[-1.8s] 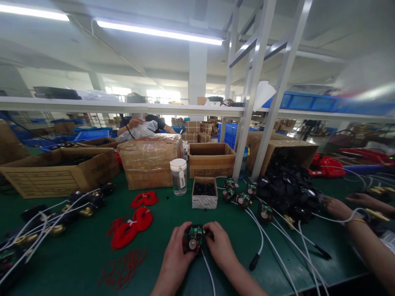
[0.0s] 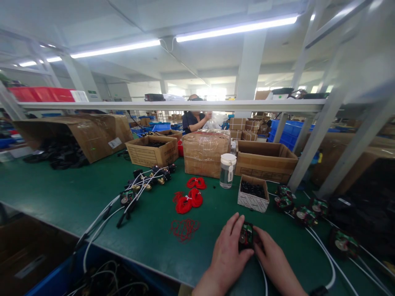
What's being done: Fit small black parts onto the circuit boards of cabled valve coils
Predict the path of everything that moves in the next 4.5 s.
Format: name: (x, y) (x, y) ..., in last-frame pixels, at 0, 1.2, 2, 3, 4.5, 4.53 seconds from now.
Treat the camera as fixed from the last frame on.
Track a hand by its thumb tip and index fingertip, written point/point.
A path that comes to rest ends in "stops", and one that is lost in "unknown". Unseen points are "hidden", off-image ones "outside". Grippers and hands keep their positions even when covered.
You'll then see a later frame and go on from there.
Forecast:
black valve coil with green circuit board and white cable: (246, 235) (257, 229) stops
thin red wire: hidden (197, 202) hidden (247, 238) stops
left hand: (244, 251)/(243, 219) (199, 199)/(196, 202) (242, 223)/(236, 223) (242, 216)/(253, 236) (247, 238)/(246, 243) (246, 238)/(245, 243)
right hand: (255, 242)/(250, 229) (266, 247)/(261, 233) (255, 230)/(239, 231) (252, 243)/(249, 241) (254, 245)/(253, 245) (254, 245)/(253, 246)

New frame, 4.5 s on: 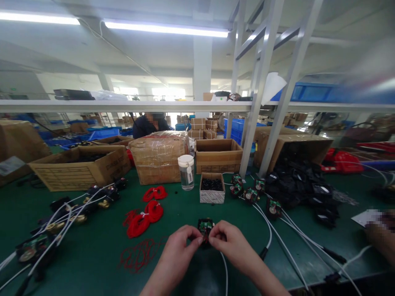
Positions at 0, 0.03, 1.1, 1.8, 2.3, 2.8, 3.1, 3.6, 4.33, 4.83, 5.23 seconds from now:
left hand: (203, 239)/(203, 245) (203, 239)/(203, 244) (200, 219)/(202, 223) (197, 218)/(201, 218) (197, 222)/(201, 218) (199, 220)/(202, 218) (201, 218)/(205, 219) (201, 223)/(202, 225) (203, 221)/(204, 224) unknown
right hand: (212, 242)/(211, 243) (212, 242)/(211, 243) (212, 223)/(211, 225) (210, 220)/(209, 222) (211, 220)/(209, 222) (211, 220)/(209, 222) stops

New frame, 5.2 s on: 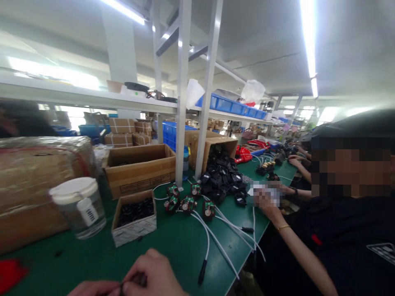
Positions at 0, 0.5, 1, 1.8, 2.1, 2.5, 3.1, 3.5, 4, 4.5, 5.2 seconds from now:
right hand: (127, 294)/(125, 287) (134, 286)/(127, 288) (131, 289)/(127, 292) (125, 294)/(124, 295) outside (122, 294)/outside (130, 289)/(123, 295) (130, 289)/(124, 295) (133, 289)/(123, 293) outside/(122, 291) outside/(125, 288)

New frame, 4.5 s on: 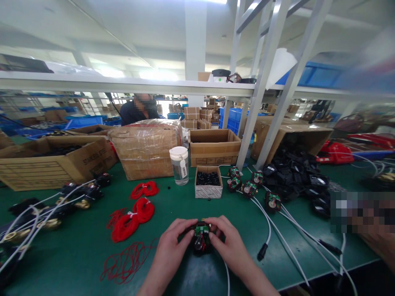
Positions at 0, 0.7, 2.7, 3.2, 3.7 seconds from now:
left hand: (193, 231)/(199, 223) (193, 249)/(196, 222) (198, 254)/(196, 225) unknown
right hand: (213, 236)/(204, 223) (213, 252)/(205, 222) unknown

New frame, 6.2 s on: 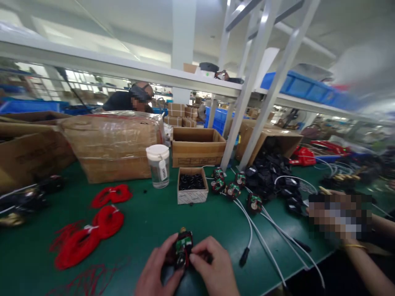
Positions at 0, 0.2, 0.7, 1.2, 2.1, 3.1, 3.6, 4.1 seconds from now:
black valve coil with green circuit board and white cable: (183, 248) (182, 250) (182, 250) (182, 251) (182, 250) (181, 249) (181, 249) (203, 223)
right hand: (191, 256)/(192, 259) (190, 256)/(192, 258) (190, 257)/(191, 259) (189, 256)/(188, 259) (189, 255)/(189, 255) (191, 251)/(190, 256) (196, 263)/(195, 249) (254, 251)/(245, 246)

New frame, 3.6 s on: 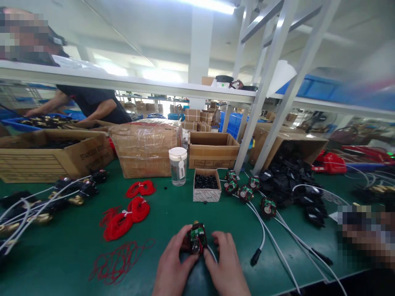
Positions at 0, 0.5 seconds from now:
black valve coil with green circuit board and white cable: (197, 238) (216, 218)
left hand: (191, 255)/(191, 227) (217, 225)/(209, 207)
right hand: (210, 252)/(209, 241) (266, 251)/(256, 245)

